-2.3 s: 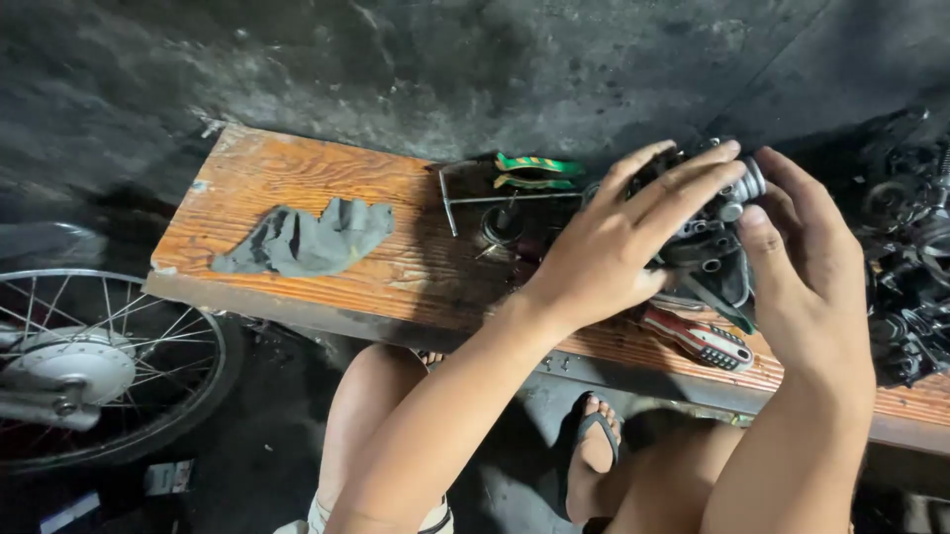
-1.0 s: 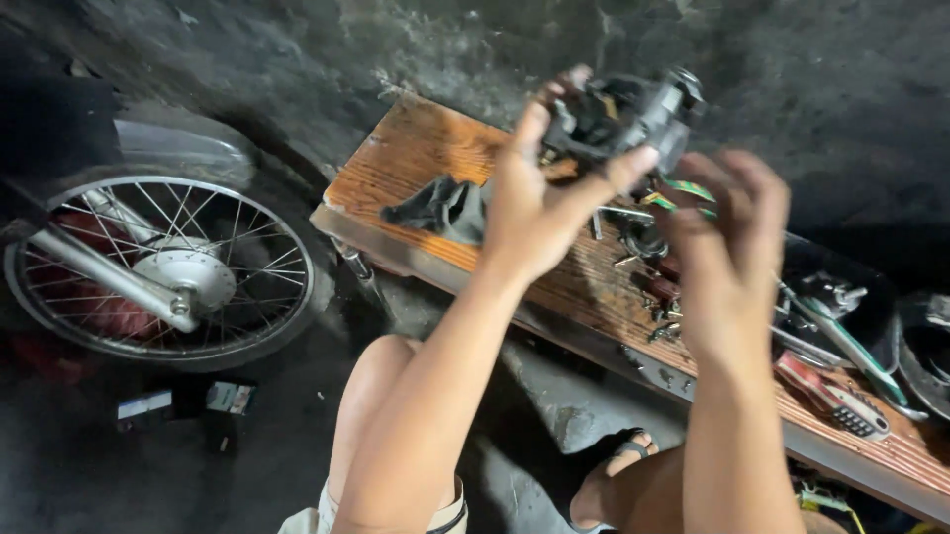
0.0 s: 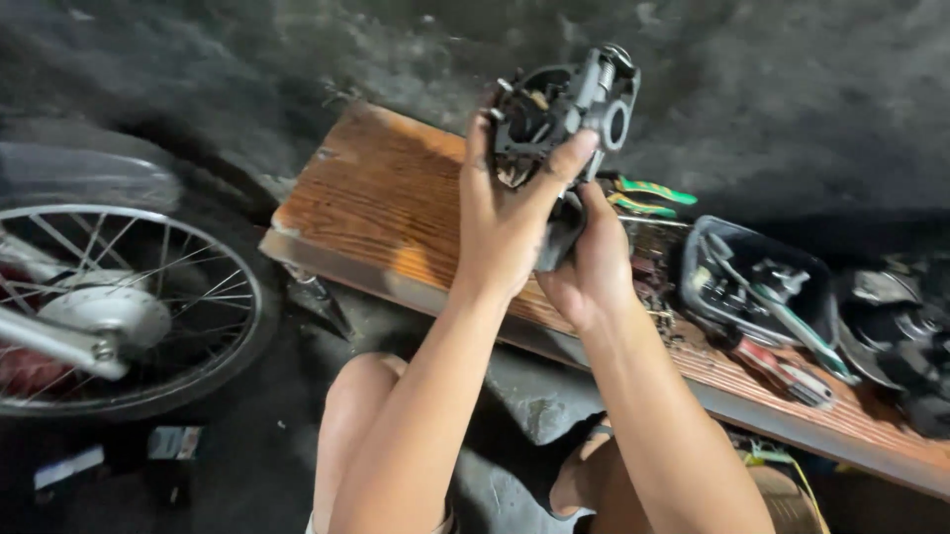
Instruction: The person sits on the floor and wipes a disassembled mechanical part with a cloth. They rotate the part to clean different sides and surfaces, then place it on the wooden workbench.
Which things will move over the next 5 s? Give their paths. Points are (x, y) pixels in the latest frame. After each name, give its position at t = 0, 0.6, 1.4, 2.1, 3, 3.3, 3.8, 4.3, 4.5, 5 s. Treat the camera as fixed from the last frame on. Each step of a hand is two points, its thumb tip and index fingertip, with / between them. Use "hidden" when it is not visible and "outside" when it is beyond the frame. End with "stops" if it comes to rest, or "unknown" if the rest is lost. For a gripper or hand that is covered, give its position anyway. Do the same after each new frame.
grey metal carburetor body: (564, 116) (730, 180) (776, 195) (669, 197) (531, 221) (541, 240) (540, 241) (533, 238) stops
grey cloth rag: (561, 231) (773, 225) (776, 202) (779, 179) (509, 241) (563, 303) (543, 298) (539, 248) (537, 249) (524, 242)
left hand: (583, 140)/(543, 109) (738, 194)/(695, 149) (797, 214)/(749, 159) (683, 244)/(664, 131) (518, 266)/(510, 174) (536, 274)/(541, 187) (518, 243)/(527, 187) (533, 267)/(534, 198) (527, 257)/(537, 197) (537, 261)/(540, 205)
right hand: (574, 167)/(532, 153) (870, 147)/(828, 210) (852, 182)/(838, 232) (830, 184)/(844, 125) (516, 278)/(512, 256) (569, 266)/(568, 261) (562, 282)/(560, 270) (550, 260)/(563, 239) (545, 254)/(560, 244) (537, 242)/(550, 223)

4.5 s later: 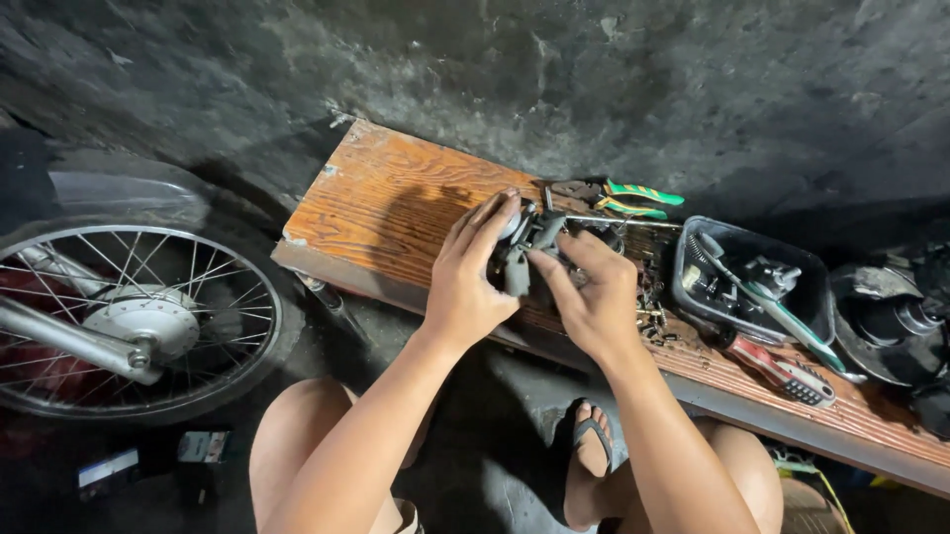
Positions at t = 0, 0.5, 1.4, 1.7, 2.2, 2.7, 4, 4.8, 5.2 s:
grey cloth rag: (531, 252) (516, 243) (563, 243) (523, 238) (545, 250) (547, 260) (568, 289) (534, 240) (549, 234)
left hand: (514, 258)/(516, 200) (523, 261)/(521, 208) (536, 263)/(502, 190) (516, 254)/(503, 198) (525, 259)/(498, 189) (530, 268)/(512, 195) (525, 273)/(498, 187) stops
right hand: (530, 254)/(544, 244) (519, 243)/(531, 224) (571, 231)/(573, 231) (550, 241)/(534, 237) (528, 250)/(551, 242) (539, 258)/(548, 247) (593, 253)/(597, 272) (533, 288)/(532, 212) (532, 266)/(557, 218)

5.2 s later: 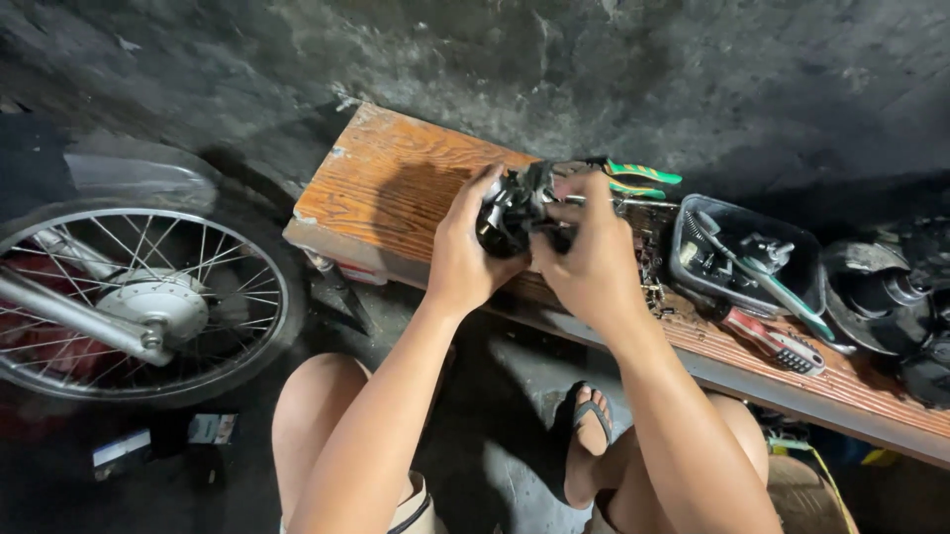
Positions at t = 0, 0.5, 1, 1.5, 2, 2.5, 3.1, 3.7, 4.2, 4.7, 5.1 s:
grey metal carburetor body: (511, 214) (506, 219) (493, 220) (500, 227) (501, 226) (509, 232) (511, 219) (517, 210) (507, 210) (523, 229) (523, 231)
grey cloth rag: (554, 208) (513, 269) (533, 304) (494, 237) (520, 302) (499, 231) (541, 255) (515, 241) (498, 244) (571, 279) (542, 251)
left hand: (527, 249)/(501, 165) (514, 243)/(490, 168) (509, 240)/(486, 168) (508, 238)/(489, 167) (509, 241)/(484, 167) (515, 228)/(488, 166) (523, 249)/(492, 170) (521, 246)/(494, 170) (510, 243)/(486, 164) (531, 259)/(512, 177) (528, 263)/(514, 179)
right hand: (537, 239)/(562, 192) (506, 290)/(509, 218) (540, 253)/(559, 230) (507, 253)/(515, 228) (501, 247)/(513, 243) (506, 236)/(517, 236) (564, 214)/(553, 207) (515, 261)/(500, 254) (507, 265)/(506, 250) (617, 227)/(614, 223) (539, 272)/(539, 273)

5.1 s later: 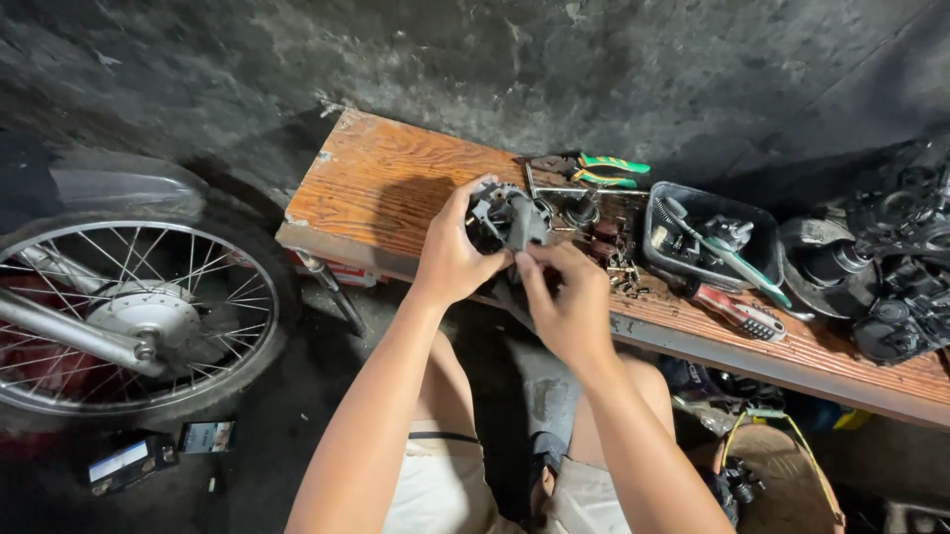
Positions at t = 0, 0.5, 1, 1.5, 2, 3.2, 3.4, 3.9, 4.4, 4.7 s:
grey metal carburetor body: (503, 217) (508, 232) (508, 232) (508, 230) (520, 224) (519, 213) (529, 208) (535, 206) (522, 222) (523, 211)
grey cloth rag: (522, 237) (555, 263) (531, 230) (435, 242) (481, 218) (468, 214) (496, 209) (491, 239) (473, 259) (470, 234)
left hand: (511, 251)/(493, 173) (543, 260)/(508, 188) (531, 217)/(516, 257) (412, 171)/(381, 175) (479, 246)/(481, 221) (453, 209)/(447, 184) (493, 246)/(491, 211) (475, 266)/(486, 266) (460, 265)/(462, 262) (469, 270)/(469, 255)
right hand: (521, 257)/(521, 258) (589, 224)/(577, 224) (573, 178)/(556, 182) (521, 257)/(522, 204) (523, 229)/(540, 181) (531, 222)/(543, 185) (529, 222)/(543, 184) (531, 220)/(546, 185) stops

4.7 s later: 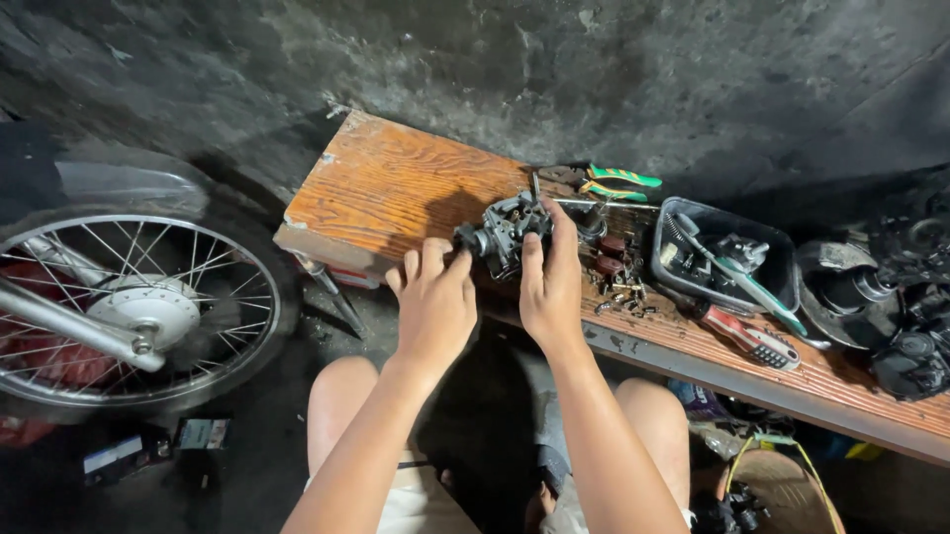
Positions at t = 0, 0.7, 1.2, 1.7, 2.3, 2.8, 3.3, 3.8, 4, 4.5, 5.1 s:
grey cloth rag: (469, 242) (474, 288) (465, 288) (465, 300) (476, 316) (466, 223) (463, 258) (467, 253) (466, 254) (471, 271) (480, 284)
left hand: (465, 279)/(467, 263) (489, 292)/(473, 267) (479, 275)/(480, 264) (475, 283)/(488, 265) (478, 287)/(470, 280) (481, 261)/(488, 227) (481, 269)/(467, 265) (503, 256)/(486, 262) (499, 255)/(485, 252) (497, 259)/(475, 254) (489, 264)/(478, 259)

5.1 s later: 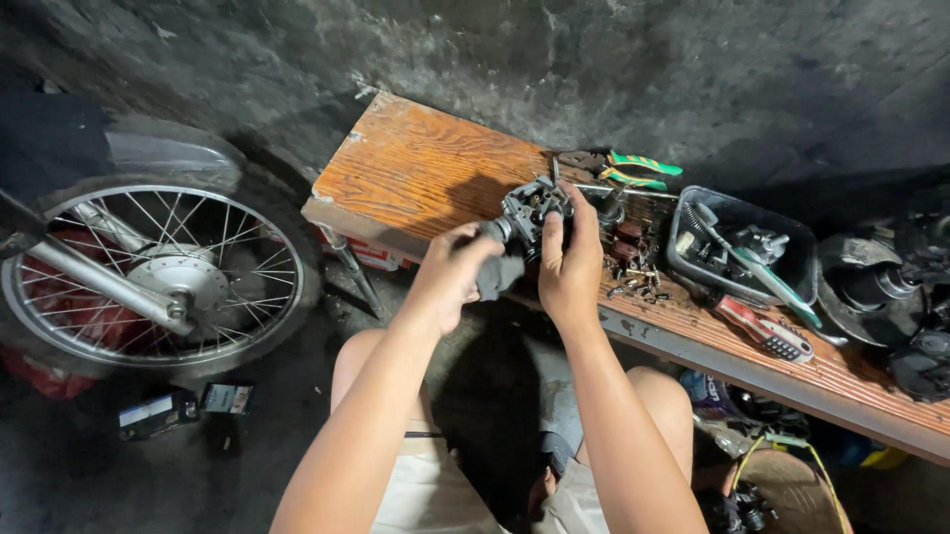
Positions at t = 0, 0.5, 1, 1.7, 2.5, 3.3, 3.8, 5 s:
grey metal carburetor body: (533, 212) (539, 207) (550, 206) (554, 205) (560, 210) (544, 219) (551, 219) (539, 198)
grey cloth rag: (496, 264) (503, 200) (525, 200) (523, 199) (551, 222) (519, 194) (544, 313) (561, 234)
left hand: (506, 244)/(495, 240) (522, 234)/(510, 229) (554, 232)/(525, 216) (553, 218)/(522, 202) (554, 246)/(532, 219) (504, 211)/(514, 181) (537, 283)/(591, 266) (539, 247)/(549, 181)
right hand: (558, 213)/(565, 180) (560, 214)/(564, 181) (567, 215)/(572, 177) (585, 211)/(583, 172) (584, 218)/(574, 181) (589, 221)/(585, 180) (568, 282)/(587, 244) (564, 229)/(569, 224)

